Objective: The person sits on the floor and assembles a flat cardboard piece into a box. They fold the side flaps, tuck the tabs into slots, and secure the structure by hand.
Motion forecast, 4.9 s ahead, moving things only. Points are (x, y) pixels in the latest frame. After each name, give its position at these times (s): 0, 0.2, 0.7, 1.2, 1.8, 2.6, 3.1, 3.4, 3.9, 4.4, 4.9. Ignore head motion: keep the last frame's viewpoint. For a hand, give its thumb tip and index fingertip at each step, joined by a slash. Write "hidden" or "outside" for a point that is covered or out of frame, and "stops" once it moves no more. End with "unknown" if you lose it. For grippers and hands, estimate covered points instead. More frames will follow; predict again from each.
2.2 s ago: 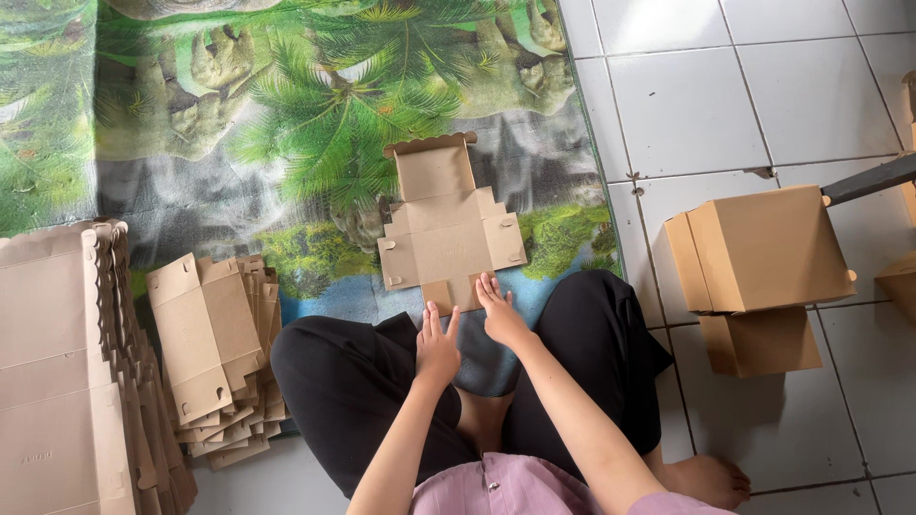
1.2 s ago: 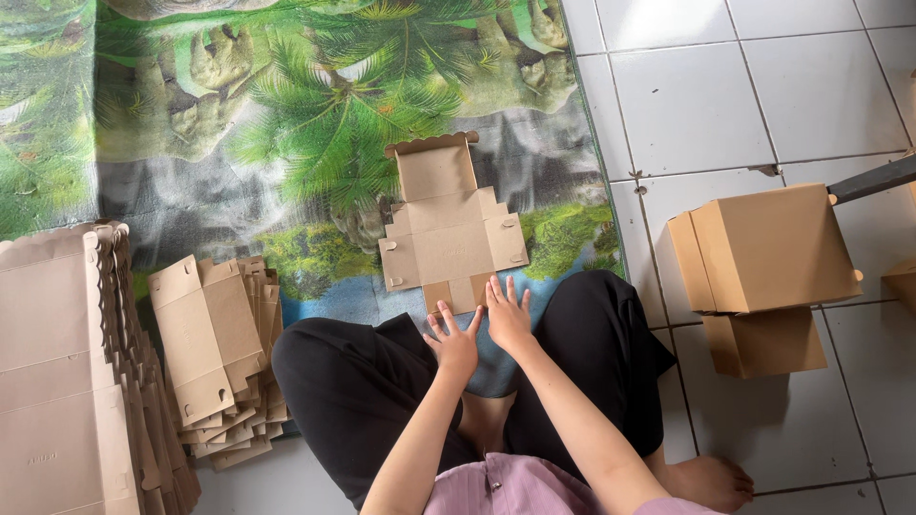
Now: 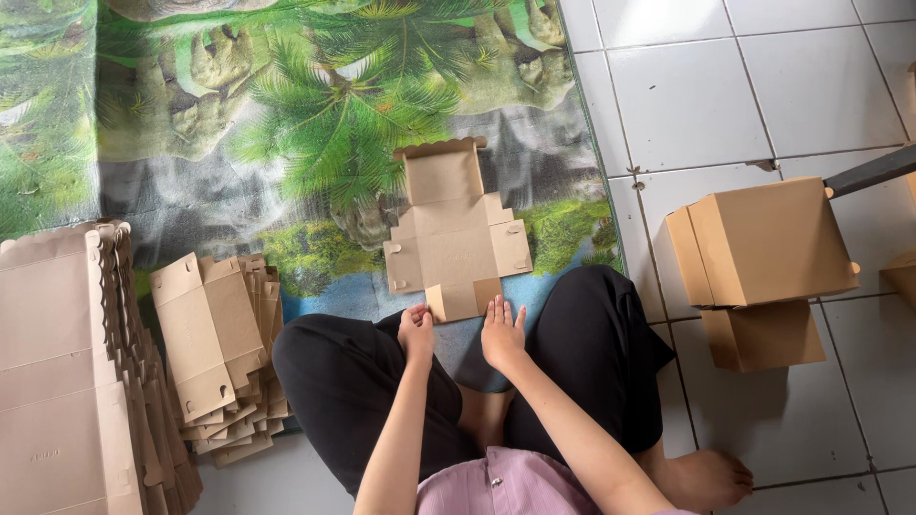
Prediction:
left hand: (425, 316)/(423, 306) (439, 315)/(429, 306) (431, 313)/(433, 299) (438, 310)/(435, 300) (432, 307)/(432, 297) (420, 317)/(419, 302) (450, 330)/(452, 293) (463, 331)/(475, 296) (466, 329)/(483, 291) stops
right hand: (502, 344)/(493, 304) (497, 347)/(490, 306) (464, 333)/(431, 305) (458, 321)/(431, 293) (456, 320)/(430, 291) (516, 279)/(544, 265) (480, 311)/(482, 281) (486, 303)/(482, 280) (490, 294)/(485, 264) (485, 287)/(484, 255) (489, 283)/(482, 246)

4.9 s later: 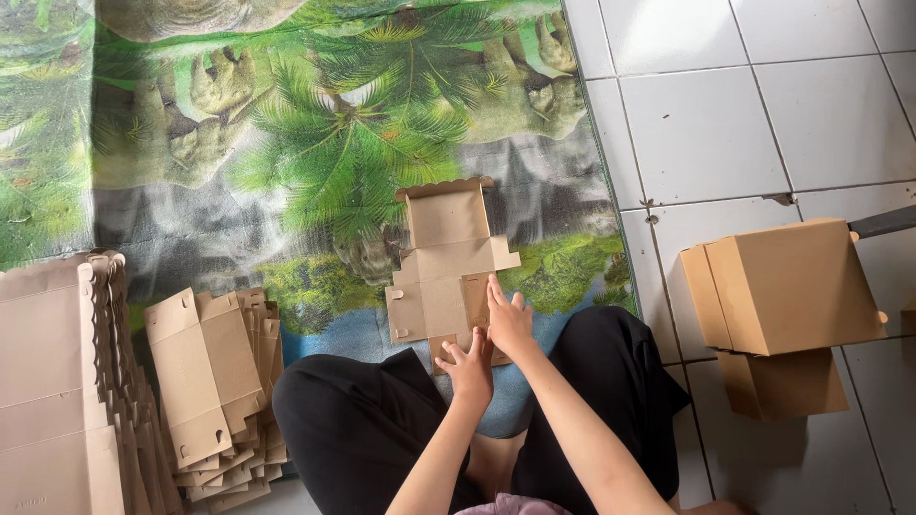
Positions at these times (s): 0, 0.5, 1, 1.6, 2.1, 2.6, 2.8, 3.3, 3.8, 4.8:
small brown cardboard box blank: (454, 278) (454, 280) (456, 280) (471, 284) stops
left hand: (477, 371)/(492, 333) (474, 377)/(490, 335) (456, 364)/(473, 335) (422, 340)/(413, 323) (443, 349)/(438, 324) (457, 381)/(455, 349) (449, 384)/(452, 349) (457, 387)/(450, 361) (460, 399)/(455, 368) (460, 399)/(456, 378)
right hand: (499, 326)/(491, 287) (497, 330)/(491, 285) (503, 362)/(482, 328) (493, 370)/(485, 337) (496, 365)/(488, 337) (468, 358)/(438, 326) (458, 346)/(435, 319) (458, 326)/(430, 292) (448, 360)/(440, 329) (448, 335)/(436, 297)

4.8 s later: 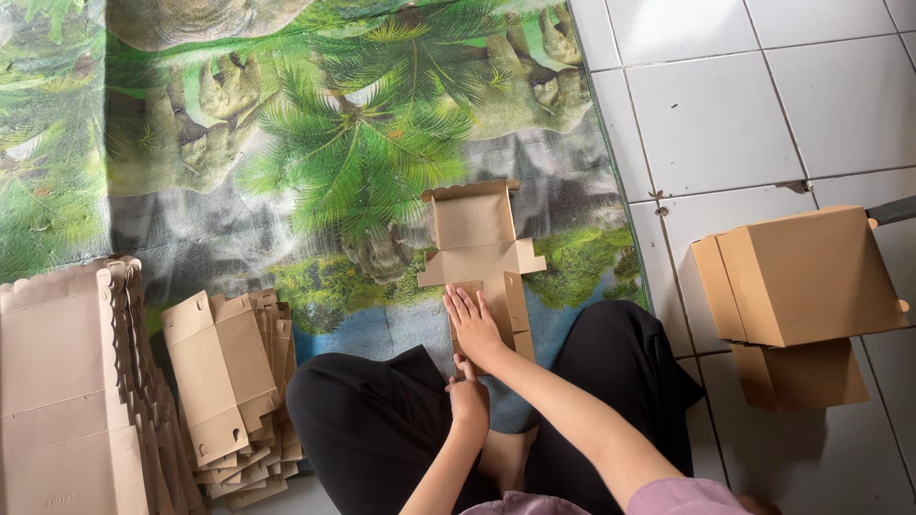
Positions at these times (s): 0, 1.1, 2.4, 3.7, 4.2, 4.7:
right hand: (458, 332)/(445, 295) (485, 310)/(456, 272) (521, 302)/(501, 261) (512, 317)/(507, 282) (514, 348)/(507, 317) (517, 366)/(510, 332)

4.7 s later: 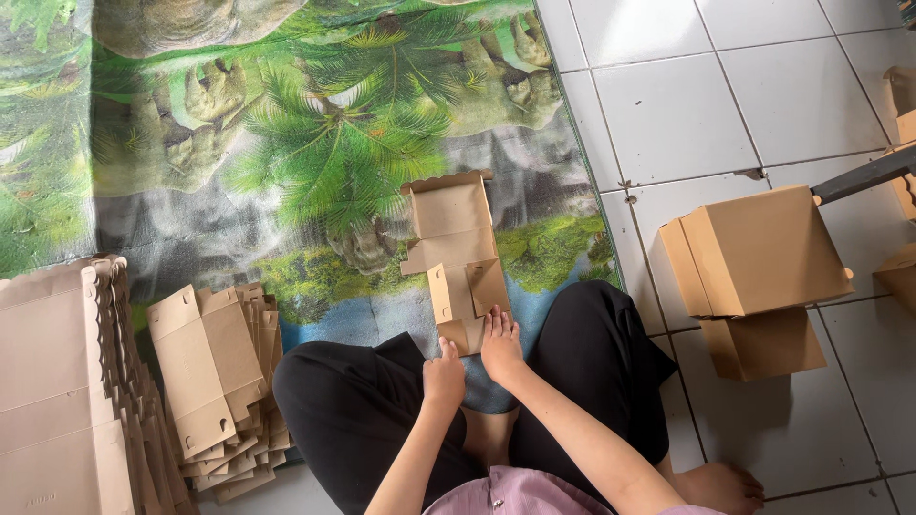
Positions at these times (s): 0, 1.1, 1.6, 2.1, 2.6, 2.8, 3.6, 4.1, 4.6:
left hand: (450, 376)/(450, 345) (440, 370)/(441, 319) (453, 357)/(455, 325) (458, 376)/(455, 344) (457, 375)/(450, 335) (457, 379)/(451, 337) (451, 379)/(449, 324) stops
right hand: (497, 346)/(489, 316) (508, 373)/(497, 336) (481, 357)/(473, 320) (437, 325)/(407, 296) (441, 317)/(430, 279) (447, 308)/(427, 275) (443, 285)/(424, 251) (441, 314)/(428, 274) (444, 300)/(426, 264)

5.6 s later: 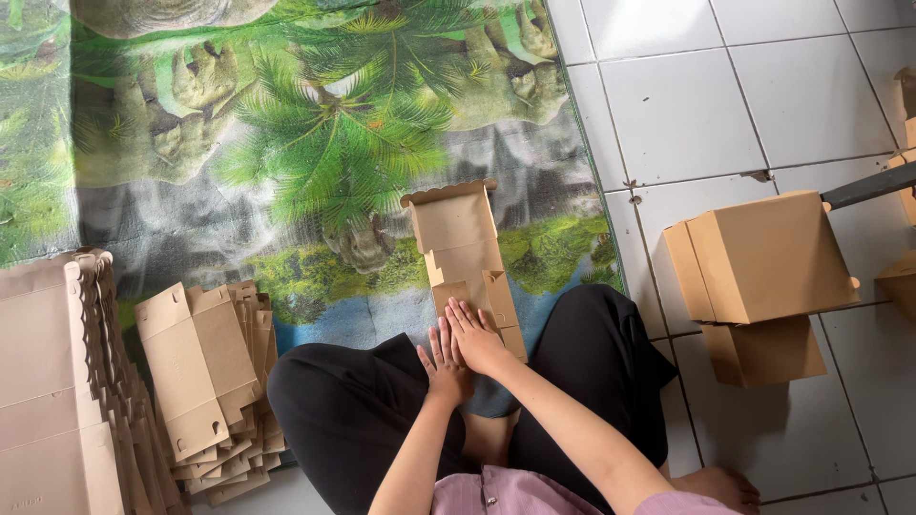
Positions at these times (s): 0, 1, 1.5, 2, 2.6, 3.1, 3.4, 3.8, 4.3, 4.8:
small brown cardboard box blank: (465, 276) (469, 285) (472, 286) (467, 281) (439, 269) (438, 267) (438, 268) (448, 269) (453, 258) (473, 231)
left hand: (470, 381)/(453, 331) (438, 336)/(431, 336) (428, 339)/(423, 339) (420, 335)/(415, 333) (451, 347)/(431, 335) (457, 346)/(434, 333) (461, 349)/(438, 334) (460, 351)/(436, 334) (458, 321)/(430, 304) (476, 308)/(460, 306)
right hand: (470, 343)/(449, 310) (444, 373)/(441, 337) (464, 390)/(474, 371) (454, 389)/(463, 374) (459, 341)/(464, 345) (463, 352)/(461, 345) (465, 346)/(461, 344) (464, 351)/(460, 349) (467, 324)/(462, 317) (495, 313)/(494, 305)

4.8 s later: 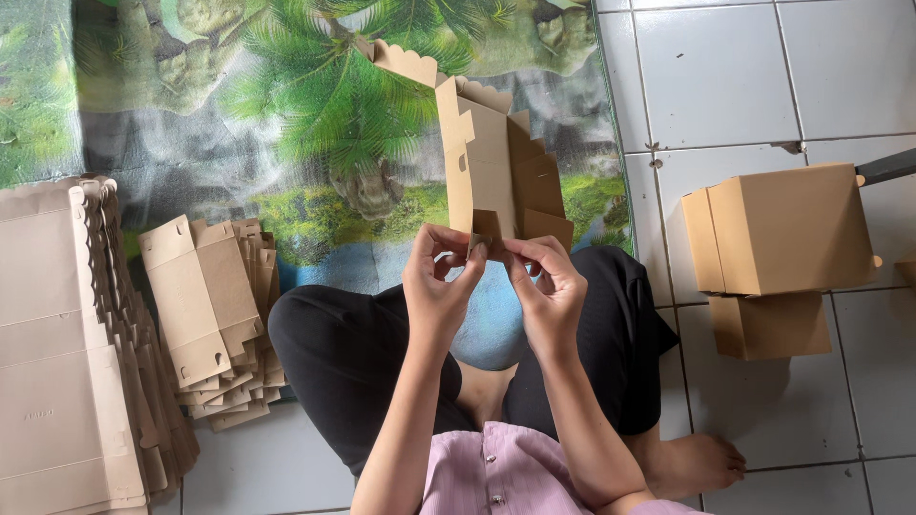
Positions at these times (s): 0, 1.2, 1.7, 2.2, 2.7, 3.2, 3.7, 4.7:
small brown cardboard box blank: (488, 164) (455, 232) (448, 236) (446, 232) (462, 222) (458, 220) stops
left hand: (484, 246)/(468, 243) (443, 302)/(444, 303) (444, 305)/(440, 322) (436, 313)/(430, 313) (437, 289)/(393, 262) (491, 295)/(483, 289) stops
right hand: (504, 252)/(504, 244) (455, 300)/(447, 296) (448, 314)/(442, 308) (492, 263)/(494, 242) (492, 276)/(503, 268) (500, 280)/(504, 279) (485, 287)/(501, 277) (490, 284)/(498, 276)

